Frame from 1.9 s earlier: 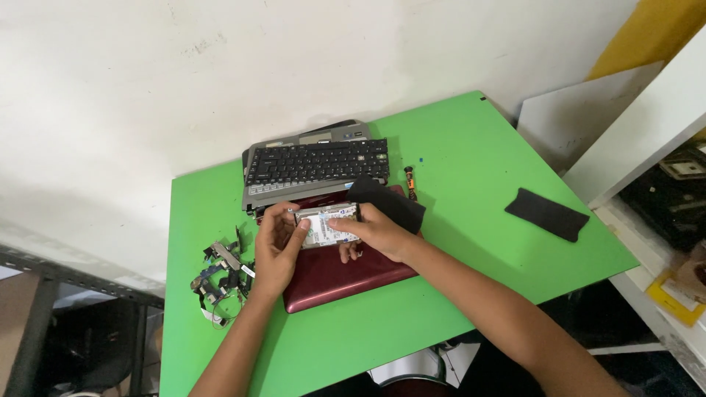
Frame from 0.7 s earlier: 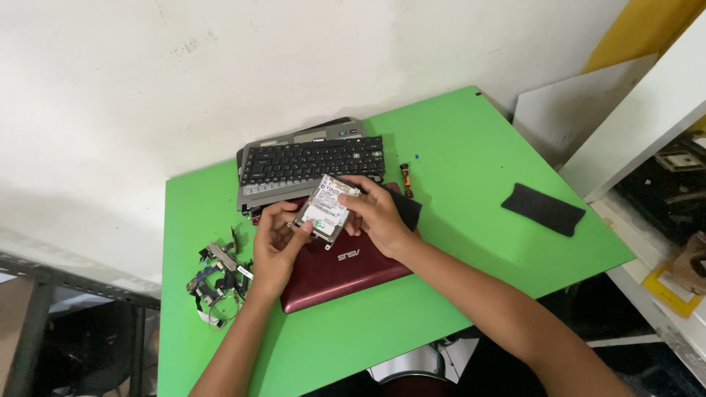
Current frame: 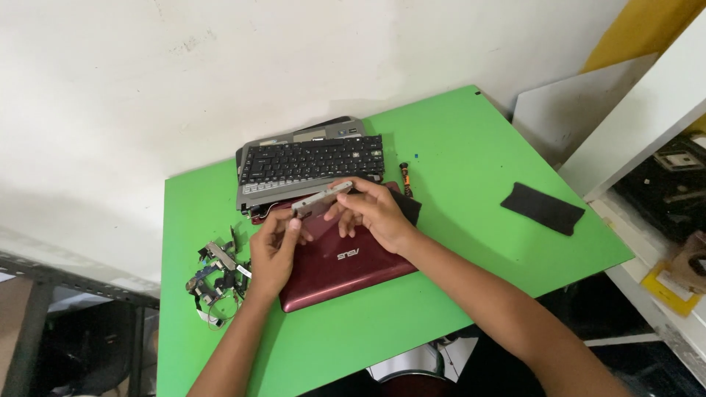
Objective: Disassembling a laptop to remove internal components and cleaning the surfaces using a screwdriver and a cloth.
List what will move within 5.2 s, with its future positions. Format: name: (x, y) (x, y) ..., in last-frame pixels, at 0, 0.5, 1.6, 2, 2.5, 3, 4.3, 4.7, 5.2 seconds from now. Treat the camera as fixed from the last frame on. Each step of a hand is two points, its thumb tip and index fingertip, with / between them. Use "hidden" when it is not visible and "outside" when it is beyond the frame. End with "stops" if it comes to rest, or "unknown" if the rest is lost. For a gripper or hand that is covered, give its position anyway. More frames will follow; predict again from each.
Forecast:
silver 2.5-inch hard drive: (322, 200) (311, 213) (328, 223) (329, 230) stops
flat grey ribbon cable: (221, 255) (221, 255) (234, 251) (230, 223) (308, 230) (324, 206) (319, 209) (317, 211) (317, 222)
left hand: (297, 220)/(302, 214) (279, 212)/(296, 227) (228, 250)/(214, 246) (219, 225)/(210, 221) (304, 238)/(302, 243) (315, 239)/(311, 231) (304, 235)/(311, 217) (290, 222)/(305, 214) (297, 227)/(312, 218)
right hand: (341, 200)/(329, 186) (332, 207)/(332, 203) (339, 208)/(340, 199) (345, 204)/(342, 200) (318, 233)/(308, 221) (336, 198)/(336, 175) (324, 207)/(325, 200) (332, 204)/(333, 194) (339, 208)/(327, 202)

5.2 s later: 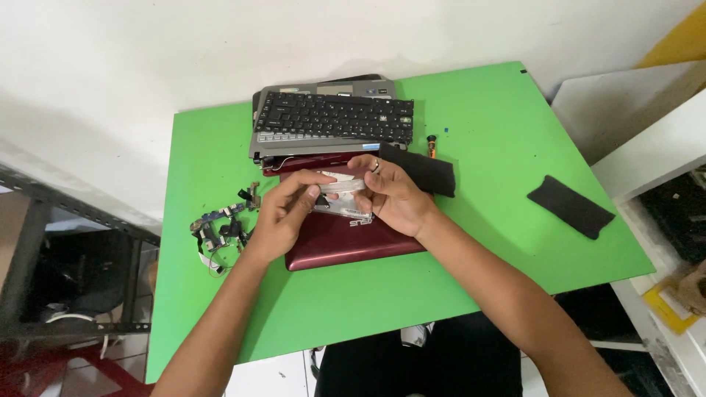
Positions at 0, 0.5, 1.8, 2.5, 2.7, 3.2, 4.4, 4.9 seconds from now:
flat grey ribbon cable: (341, 186) (347, 176) (346, 171) (336, 184) (342, 194) (338, 164) (352, 165) (338, 174)
left hand: (319, 189)/(337, 181) (316, 182)/(330, 178) (336, 196)/(339, 190) (337, 202)/(337, 191) (338, 197)/(336, 188) (313, 179)/(312, 159) (318, 181)/(316, 167) (319, 182)/(311, 170)
right hand: (364, 175)/(350, 167) (374, 162)/(365, 165) (342, 194)/(350, 149) (342, 223)/(332, 166) (345, 214)/(332, 172) (371, 173)/(344, 155) (387, 149)/(340, 160) (360, 171)/(338, 167)

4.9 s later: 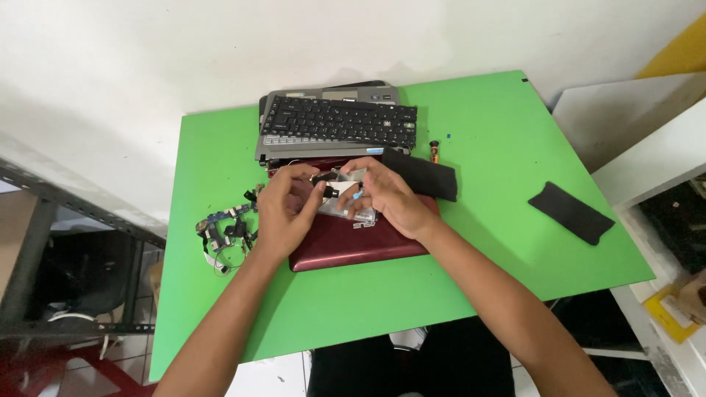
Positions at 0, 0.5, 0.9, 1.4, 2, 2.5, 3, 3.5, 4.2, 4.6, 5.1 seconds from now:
flat grey ribbon cable: (342, 176) (345, 178) (339, 185) (331, 170) (346, 186) (346, 184) (339, 182) (341, 184) (344, 178) (340, 172) (292, 164)
left hand: (323, 184)/(317, 173) (322, 183)/(315, 167) (318, 179)/(310, 179) (296, 169)/(299, 166) (340, 202)/(338, 194) (334, 196)/(336, 193) (333, 196)/(330, 184) (331, 200)/(327, 198) (334, 193)/(332, 179) (319, 182)/(322, 180) (270, 166)/(270, 165)
right hand: (365, 174)/(342, 170) (361, 184)/(341, 164) (382, 155)/(341, 182) (376, 164)/(363, 162) (362, 174)/(359, 172) (350, 187)/(349, 168) (357, 179)/(359, 172) (355, 180)/(358, 174) (362, 174)/(361, 151) (360, 173)/(359, 164) (388, 154)/(380, 141)

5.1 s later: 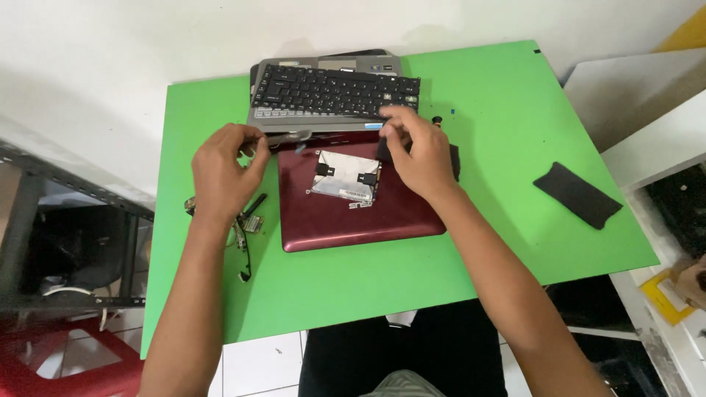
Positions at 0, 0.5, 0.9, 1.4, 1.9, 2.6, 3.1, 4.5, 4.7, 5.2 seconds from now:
flat grey ribbon cable: (285, 138) (259, 169) stops
black cleaning cloth: (421, 156) (403, 146) (403, 144) (405, 145) (407, 147) (409, 138) (407, 142) (431, 131) (467, 111) (465, 118)
small black laptop component: (255, 205) (255, 205) (272, 194) (295, 178) (321, 160) (361, 155) (354, 150) (335, 154) hidden hidden
left hand: (261, 140)/(261, 139) (240, 161)/(234, 156) (263, 204)/(259, 206) (255, 204)/(248, 202) (321, 171)/(321, 160) (357, 166)/(363, 155) (354, 162)/(355, 149) (331, 151)/(326, 132) (289, 143)/(292, 126) (264, 163)/(265, 149)
right hand: (388, 128)/(380, 114) (380, 153)/(387, 125) (379, 151)/(388, 124) (380, 149)/(389, 124) (368, 155)/(369, 135) (365, 152)/(357, 144) (361, 154)/(357, 144) (397, 125)/(392, 107) (435, 100)/(445, 75) (432, 109)/(439, 94)

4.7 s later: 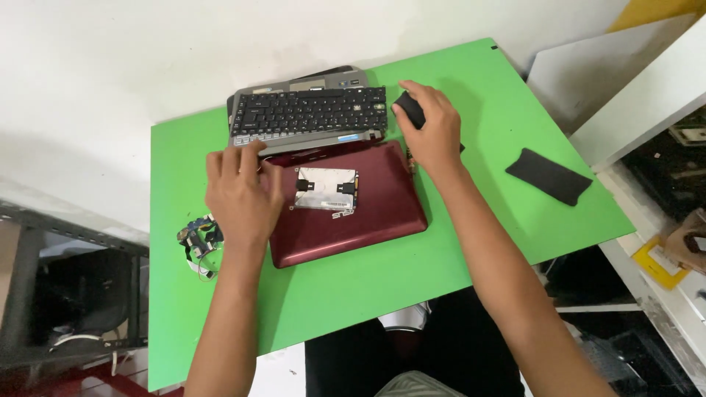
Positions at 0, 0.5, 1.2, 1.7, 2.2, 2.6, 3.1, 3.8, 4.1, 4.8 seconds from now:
silver 2.5-inch hard drive: (327, 189) (327, 189) (303, 181) (226, 166) (179, 193) (206, 177) (219, 182) (212, 188) stops
black cleaning cloth: (417, 114) (417, 120) (421, 114) (423, 112) (414, 117) (414, 117) (348, 176) (302, 182) (294, 190) (325, 207)
left hand: (263, 164)/(264, 149) (245, 186)/(245, 173) (317, 204)/(288, 166) (247, 171)/(206, 179) (202, 186)/(159, 204) (233, 180)/(195, 185) (228, 178)/(193, 174) (262, 189)/(274, 177) (246, 188)/(273, 177) (281, 196)/(283, 178)
right hand: (396, 107)/(400, 83) (397, 115)/(400, 100) (401, 105)/(405, 99) (404, 103)/(408, 99) (400, 108)/(401, 104) (402, 108)/(404, 101) (313, 201)/(307, 193) (302, 219)/(296, 213) (294, 222)/(288, 219) (320, 241)/(315, 238)

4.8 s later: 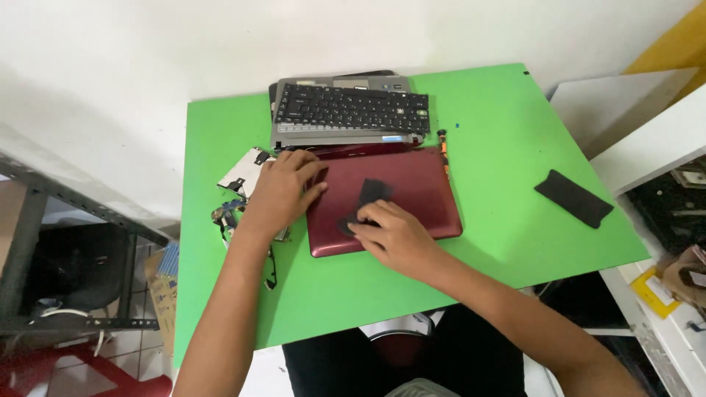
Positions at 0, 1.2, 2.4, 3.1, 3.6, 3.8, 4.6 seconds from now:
black cleaning cloth: (367, 203) (389, 213) (353, 169) (389, 206) (401, 221) (470, 215) (465, 212)
left hand: (322, 188)/(325, 170) (324, 184)/(333, 165) (321, 195)/(323, 168) (324, 194)/(326, 165) (322, 193)/(327, 168) (332, 197)/(334, 171) (389, 255)/(401, 212)
right hand: (359, 235)/(354, 232) (374, 244)/(363, 237) (340, 201)/(332, 195) (372, 239)/(365, 224) (389, 256)/(378, 246) (454, 229)/(450, 213) (450, 242)/(450, 212)

